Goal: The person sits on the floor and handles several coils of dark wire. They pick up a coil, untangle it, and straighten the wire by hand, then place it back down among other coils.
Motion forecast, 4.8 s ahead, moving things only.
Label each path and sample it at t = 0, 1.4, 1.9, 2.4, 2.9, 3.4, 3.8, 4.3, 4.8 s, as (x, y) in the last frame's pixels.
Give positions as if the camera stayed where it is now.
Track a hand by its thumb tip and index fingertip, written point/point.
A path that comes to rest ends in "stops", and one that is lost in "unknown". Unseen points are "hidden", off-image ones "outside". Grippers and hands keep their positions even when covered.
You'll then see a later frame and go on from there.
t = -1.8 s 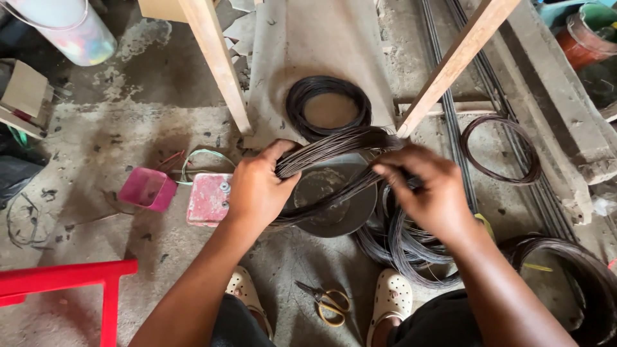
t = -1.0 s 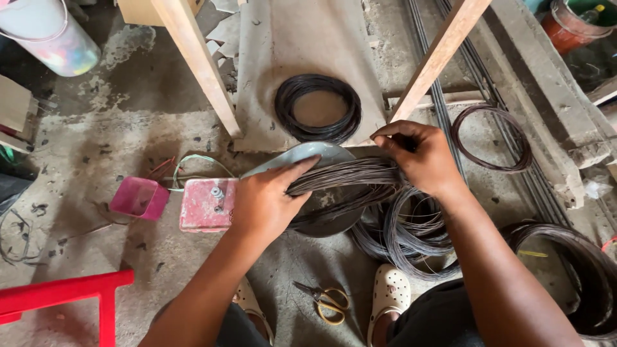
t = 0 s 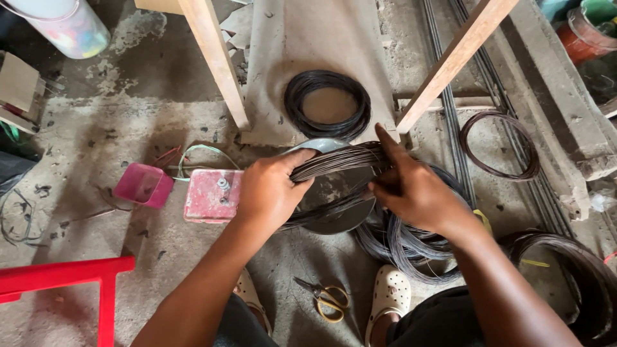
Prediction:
large coil of dark wire: (335, 183) (342, 176) (348, 183) (351, 185) (361, 193) (361, 195) (359, 197) (353, 187) (342, 185)
left hand: (312, 178)/(313, 154) (322, 177)/(327, 149) (330, 187)/(333, 158) (326, 188)/(333, 161) (319, 192)/(329, 168) (321, 191)/(332, 168) (328, 201)/(339, 185) (349, 201)/(328, 170) (341, 182)/(315, 171)
right hand: (372, 195)/(379, 126) (377, 180)/(366, 133) (378, 177)/(371, 136) (385, 185)/(375, 155) (402, 162)/(393, 151) (387, 164)/(385, 159) (384, 165)/(381, 162) (391, 142)/(394, 142) (397, 141)/(399, 149)

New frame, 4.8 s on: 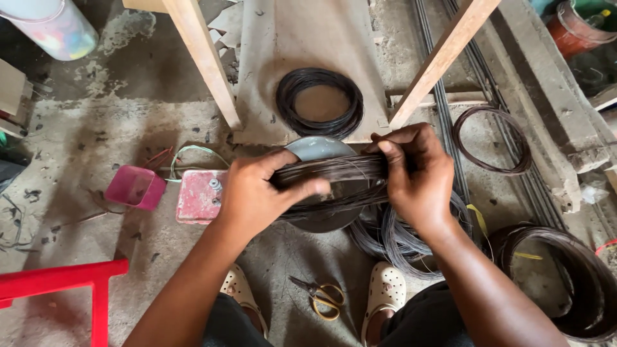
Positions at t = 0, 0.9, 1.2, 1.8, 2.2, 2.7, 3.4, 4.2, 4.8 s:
large coil of dark wire: (331, 184) (339, 185) (330, 181) (351, 193) (351, 194) (343, 195) (336, 188) (337, 192) (331, 192)
left hand: (329, 182)/(303, 171) (323, 182)/(299, 170) (321, 174)/(296, 165) (330, 203)/(300, 181) (330, 203)/(304, 180) (325, 191)/(297, 172) (322, 187)/(294, 170) (339, 194)/(311, 176) (339, 197)/(311, 176)
right hand: (385, 139)/(388, 147) (410, 142)/(413, 148) (384, 165)/(388, 166) (401, 165)/(375, 163) (385, 222)/(366, 204) (374, 215)/(373, 182) (372, 196)/(369, 164) (361, 199)/(350, 166) (359, 201)/(347, 168)

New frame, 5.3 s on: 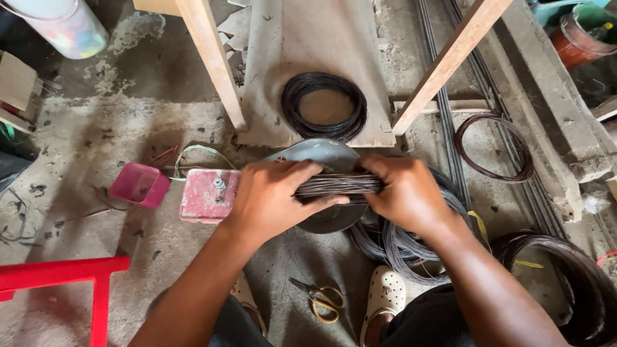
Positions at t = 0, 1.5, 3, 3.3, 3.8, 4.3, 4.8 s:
large coil of dark wire: (337, 188) (334, 149) (356, 147) (354, 175) (346, 175) (348, 192) (365, 172)
left hand: (341, 198)/(321, 171) (258, 140)/(246, 160) (264, 177)/(264, 171) (291, 180)/(284, 174) (266, 171)/(259, 189) (281, 174)/(267, 143) (241, 182)/(233, 191)
right hand: (358, 187)/(355, 168) (409, 158)/(407, 134) (498, 141)/(468, 159) (454, 151)/(450, 162) (419, 147)/(432, 163) (417, 186)/(427, 186) (458, 167)/(435, 129)

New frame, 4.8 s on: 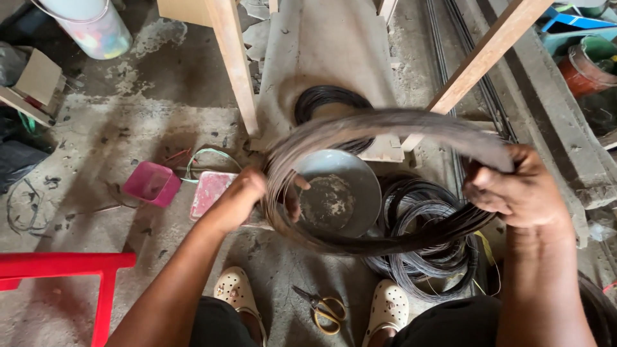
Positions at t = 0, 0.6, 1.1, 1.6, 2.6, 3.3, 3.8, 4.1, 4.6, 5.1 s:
large coil of dark wire: (384, 181) (377, 207) (371, 216) (370, 204) (369, 230) (375, 233) (374, 228) (375, 217) (374, 208) (369, 197)
left hand: (261, 184)/(252, 193) (321, 249)/(314, 137) (320, 215)/(315, 205) (320, 199)/(321, 186) (332, 218)/(329, 212) (330, 219)/(329, 207) (329, 212)/(312, 213) (326, 206)/(314, 209) (346, 234)/(313, 208) (344, 207)/(313, 208)
right hand: (476, 180)/(454, 144) (441, 207)/(435, 197) (422, 210)/(419, 202) (446, 211)/(419, 155) (399, 241)/(385, 242) (407, 207)/(393, 196) (404, 182)/(413, 179) (429, 154)/(424, 168) (441, 141)/(437, 153) (451, 139)/(446, 150)

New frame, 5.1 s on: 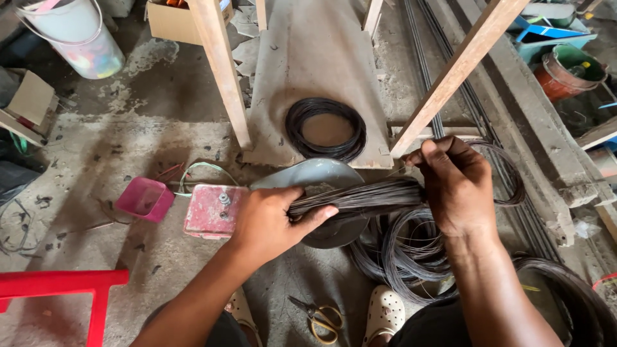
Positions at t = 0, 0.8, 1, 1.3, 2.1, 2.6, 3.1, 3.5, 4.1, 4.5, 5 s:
large coil of dark wire: (353, 201) (341, 195) (337, 194) (336, 190) (349, 199) (353, 209) (331, 192) (338, 188) (350, 210) (337, 200) (331, 200)
left hand: (330, 211)/(300, 214) (311, 190)/(287, 197) (306, 185)/(284, 197) (304, 179)/(280, 196) (316, 195)/(288, 207) (331, 218)/(299, 214) (307, 190)/(282, 193) (310, 188)/(280, 198) (316, 197)/(286, 217) (301, 193)/(288, 200) (316, 211)/(287, 199)
right hand: (426, 143)/(422, 154) (401, 187)/(411, 185) (401, 187)/(411, 186) (379, 185)/(396, 177) (418, 149)/(425, 149) (358, 126)/(357, 122) (402, 185)/(410, 185) (367, 197)/(363, 201) (352, 190)/(351, 176) (332, 230)/(332, 237) (358, 218)/(345, 172)

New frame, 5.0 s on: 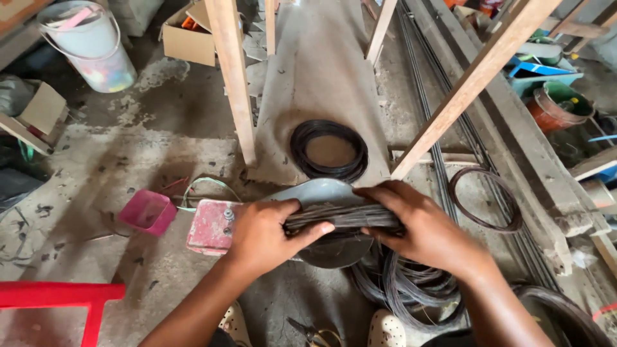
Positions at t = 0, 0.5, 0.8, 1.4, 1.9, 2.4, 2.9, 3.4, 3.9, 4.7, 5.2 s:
large coil of dark wire: (342, 218) (343, 230) (350, 231) (352, 239) (349, 226) (346, 230) (355, 233) (320, 236) (316, 235) (339, 218) (363, 205)
left hand: (328, 228)/(298, 215) (332, 236)/(301, 221) (336, 239)/(303, 228) (333, 244)/(304, 228) (328, 231)/(298, 212) (329, 229)/(306, 212) (328, 243)/(292, 227) (352, 265)/(317, 240) (355, 244)/(317, 227) (226, 169)/(244, 173) (322, 217)/(301, 212)
right hand: (368, 236)/(357, 191) (376, 242)/(365, 214) (388, 253)/(362, 219) (377, 224)/(365, 206) (375, 234)/(376, 190) (372, 233)/(375, 208) (415, 206)/(381, 220) (363, 311)/(339, 239) (347, 245)/(345, 222) (396, 221)/(387, 204) (430, 186)/(435, 195)

